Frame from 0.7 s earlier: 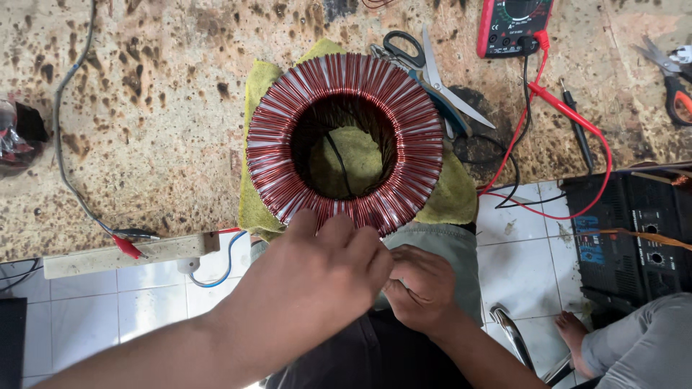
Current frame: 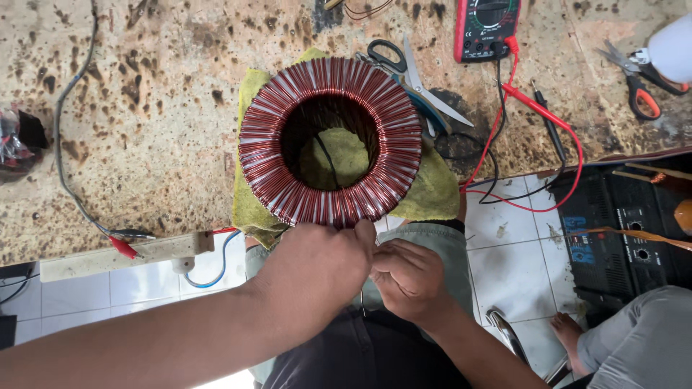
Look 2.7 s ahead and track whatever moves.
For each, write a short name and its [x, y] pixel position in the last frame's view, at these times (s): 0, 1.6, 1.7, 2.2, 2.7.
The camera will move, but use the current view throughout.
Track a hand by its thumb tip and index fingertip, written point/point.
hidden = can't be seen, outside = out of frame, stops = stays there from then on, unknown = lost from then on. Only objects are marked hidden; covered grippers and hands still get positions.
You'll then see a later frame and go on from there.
thin reddish-orange wire lead: hidden [359, 263] [365, 256] [409, 296] [412, 292]
left hand: [338, 258]/[352, 252] [342, 263]/[357, 272] [356, 241]/[378, 245] [357, 239]/[354, 269] [350, 246]/[329, 269]
right hand: [369, 262]/[370, 268] [363, 265]/[361, 263] [367, 264]/[362, 259] [373, 276]/[365, 266] [364, 246]/[363, 239]

